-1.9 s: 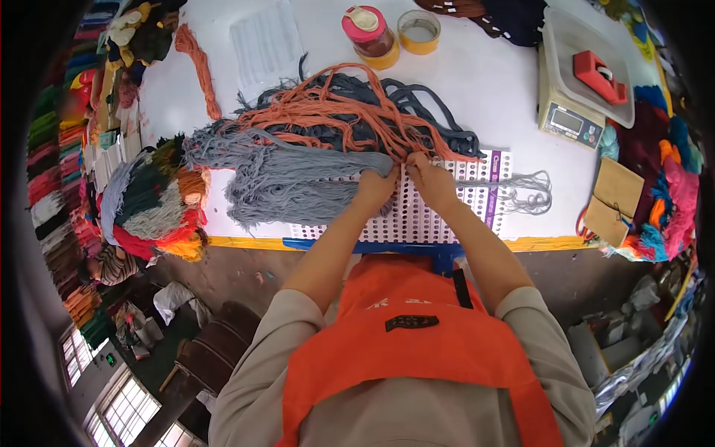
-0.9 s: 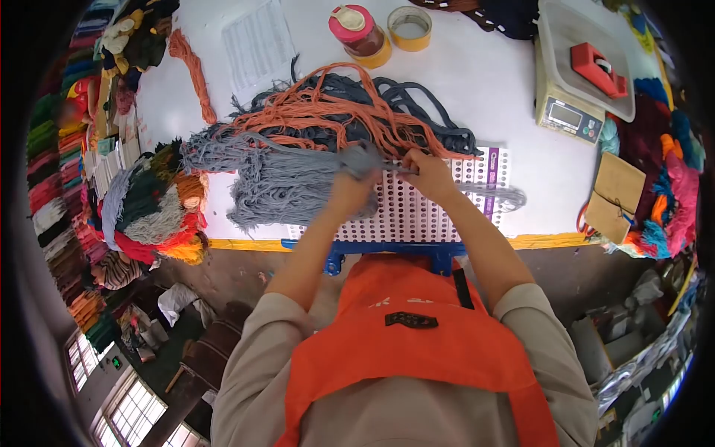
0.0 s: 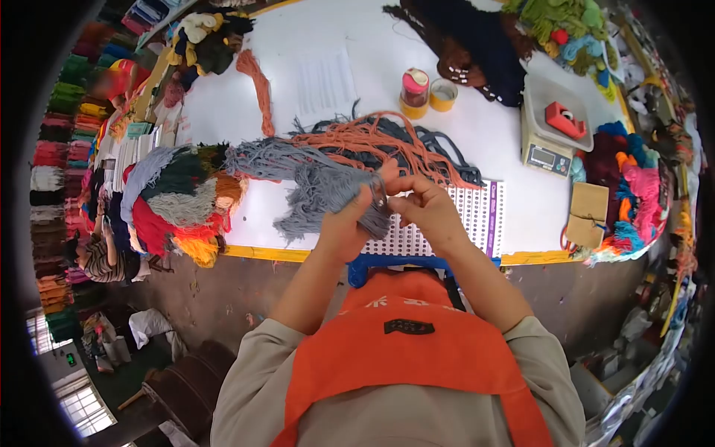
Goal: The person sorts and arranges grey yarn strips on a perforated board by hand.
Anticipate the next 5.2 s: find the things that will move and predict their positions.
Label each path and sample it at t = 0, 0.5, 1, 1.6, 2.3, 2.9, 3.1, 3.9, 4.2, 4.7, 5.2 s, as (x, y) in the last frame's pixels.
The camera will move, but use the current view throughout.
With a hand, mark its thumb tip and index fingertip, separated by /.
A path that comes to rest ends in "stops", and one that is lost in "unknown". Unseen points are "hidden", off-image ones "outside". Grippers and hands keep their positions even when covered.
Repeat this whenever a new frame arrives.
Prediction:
grey yarn bundle: (332, 197) (301, 236) (295, 241) (291, 242) (299, 237) (315, 208) (295, 215) (365, 195) (371, 191) (370, 191) (345, 182)
thin bunch of grey yarn strands: hidden hidden hidden hidden hidden (471, 201) (502, 226) (512, 205) (513, 204) (500, 205) (404, 175)
left hand: (358, 182)/(386, 170) (342, 215)/(366, 206) (347, 231)/(357, 218) (323, 214)/(355, 219) (335, 213)/(382, 203) (249, 182)/(252, 176) (215, 193)/(215, 190) (435, 188)/(429, 192) (436, 189)/(434, 193) (439, 199)/(437, 202) (316, 142)/(321, 145)
right hand: (393, 200)/(390, 192) (371, 231)/(370, 229) (370, 233)/(366, 234) (383, 223)/(376, 224) (367, 233)/(369, 225) (563, 199)/(560, 202) (604, 221)/(602, 221) (444, 187)/(446, 185) (445, 187)/(448, 185) (443, 189)/(446, 187) (439, 193)/(444, 190)

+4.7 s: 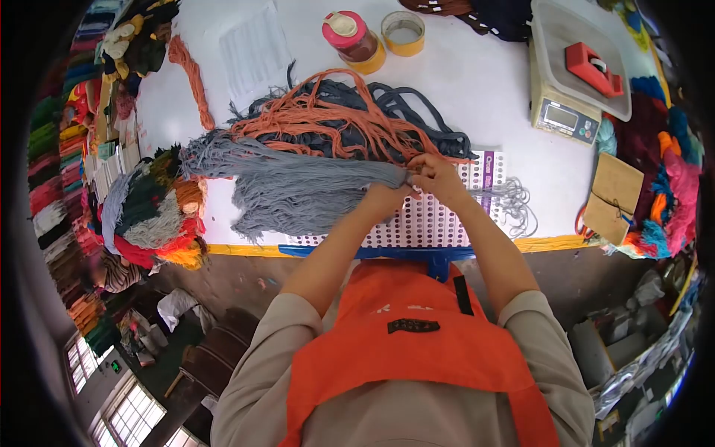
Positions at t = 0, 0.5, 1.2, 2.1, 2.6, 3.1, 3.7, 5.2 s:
grey yarn bundle: (313, 192) (274, 195) (205, 305) (195, 345) (199, 340) (200, 337) (203, 323) (318, 187)
thin bunch of grey yarn strands: (494, 194) (349, 169) hidden hidden hidden hidden hidden hidden
thin bunch of grey yarn strands: hidden hidden hidden hidden hidden hidden (273, 329) (516, 191)
left hand: (406, 188)/(406, 190) (226, 158)/(233, 159) (230, 308)/(258, 268) (193, 340)/(228, 333) (208, 346)/(248, 325) (212, 345)/(252, 315) (223, 321)/(247, 312) (416, 173)/(414, 177)
right hand: (411, 177)/(415, 170) (406, 179)/(415, 172) (264, 302)/(263, 292) (248, 348)/(249, 344) (249, 341)/(252, 333) (255, 332)/(259, 327) (291, 332)/(291, 330) (428, 168)/(433, 164)

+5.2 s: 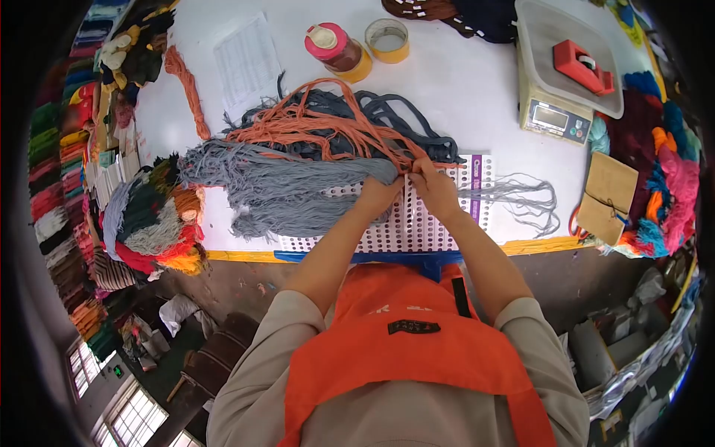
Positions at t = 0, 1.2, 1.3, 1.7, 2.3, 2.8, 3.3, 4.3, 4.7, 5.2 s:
grey yarn bundle: (307, 194) (262, 207) (260, 216) (220, 283) (202, 342) (202, 348) (197, 351) (198, 347) (195, 357) (247, 267)
thin bunch of grey yarn strands: (503, 194) (347, 177) (344, 176) hidden hidden hidden hidden hidden hidden hidden
left hand: (403, 179)/(401, 183) (211, 174)/(222, 170) (230, 183)/(250, 178) (243, 275)/(281, 240) (212, 346)/(249, 330) (212, 359)/(244, 335) (201, 354)/(228, 342) (207, 357)/(233, 335) (217, 372)/(232, 358) (178, 251)/(183, 249)
right hand: (414, 174)/(419, 170) (408, 186)/(416, 180) (404, 186)/(413, 182) (296, 281)/(294, 269) (254, 346)/(254, 339) (247, 354)/(250, 348) (246, 356)/(246, 348) (246, 357)/(247, 351) (245, 363)/(245, 358) (558, 244)/(549, 248)

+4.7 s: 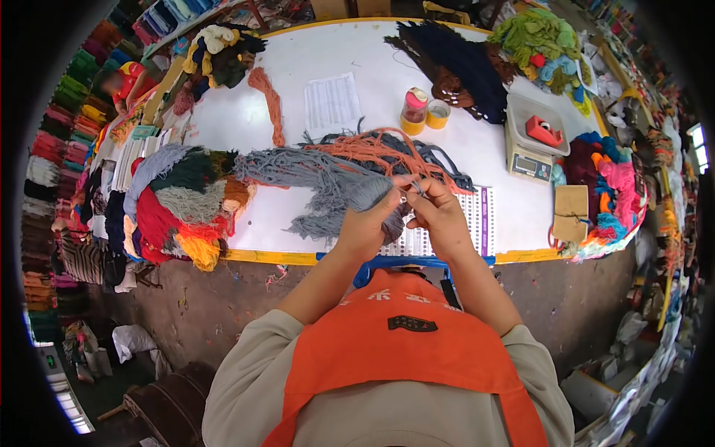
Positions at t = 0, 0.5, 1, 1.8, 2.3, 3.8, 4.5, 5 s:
grey yarn bundle: (341, 202) (351, 204) (340, 182) (385, 189) (391, 183) (370, 174) (351, 188) (352, 191)
thin bunch of grey yarn strands: hidden (465, 198) (525, 227) (508, 204) (505, 204) hidden hidden hidden
left hand: (393, 189)/(411, 180) (293, 171)/(298, 171) (363, 173)/(368, 172) (449, 195)/(448, 195) (442, 184)/(441, 188) (429, 174)/(430, 171) (391, 166)/(413, 171) (398, 172)/(421, 170)
right hand: (410, 196)/(409, 194) (543, 189)/(539, 192) (544, 196)/(542, 195) (457, 192)/(458, 190) (456, 192)/(456, 191) (428, 179)/(426, 179) (420, 177)/(415, 178) (417, 185)/(417, 183)

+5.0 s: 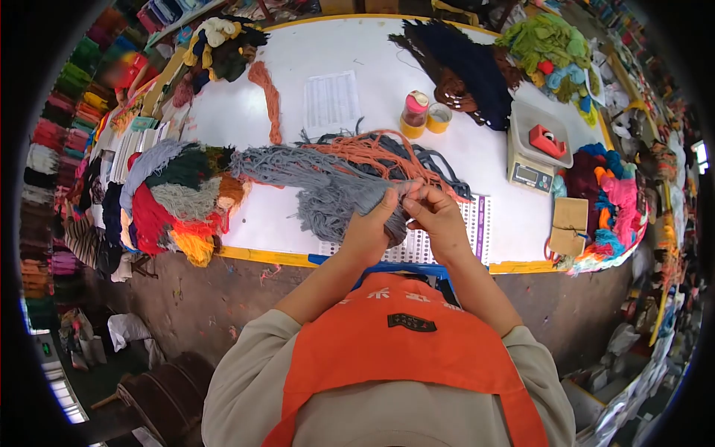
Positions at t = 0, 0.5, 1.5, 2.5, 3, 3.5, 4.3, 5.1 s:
grey yarn bundle: (341, 206) (343, 205) (353, 204) (359, 196) (310, 211) (337, 193) (389, 186) (393, 195)
thin bunch of grey yarn strands: hidden hidden hidden (440, 205) (519, 252) (527, 229) (518, 208) (516, 210)
left hand: (389, 188)/(414, 186) (393, 191)/(411, 188) (396, 186)/(423, 185) (373, 172)/(381, 179) (246, 180)/(253, 181) (298, 162)/(302, 162) (437, 190)/(438, 194) (453, 203)/(451, 207)
right hand: (409, 202)/(409, 199) (420, 201)/(418, 202) (422, 205)/(420, 203) (481, 196)/(478, 201) (593, 229)/(593, 225) (555, 199)/(555, 199) (477, 203)/(476, 202) (464, 199)/(463, 188)

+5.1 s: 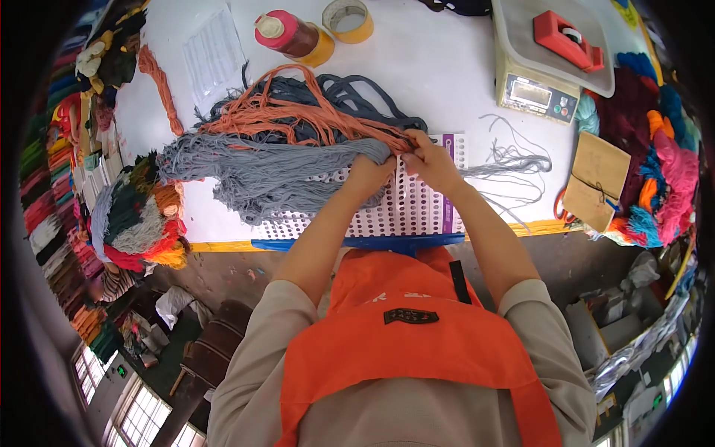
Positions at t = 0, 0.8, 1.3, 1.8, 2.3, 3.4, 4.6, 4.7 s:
grey yarn bundle: (293, 179) (291, 184) (275, 187) (228, 220) (182, 317) (176, 327) (179, 336) (178, 339)
thin bunch of grey yarn strands: (505, 168) (495, 169) (356, 158) hidden hidden hidden hidden hidden
left hand: (393, 161)/(392, 165) (400, 170)/(409, 169) (244, 165)/(242, 175) (253, 205)/(281, 195) (207, 331)/(229, 297) (191, 335)/(196, 321) (198, 346)/(212, 333) (200, 349)/(214, 338)
right hand: (408, 156)/(409, 133) (409, 162)/(407, 136) (405, 148)/(410, 141) (387, 170)/(400, 141) (243, 319)/(242, 309) (208, 342)/(208, 337) (225, 338)/(226, 334) (228, 338)/(227, 334)

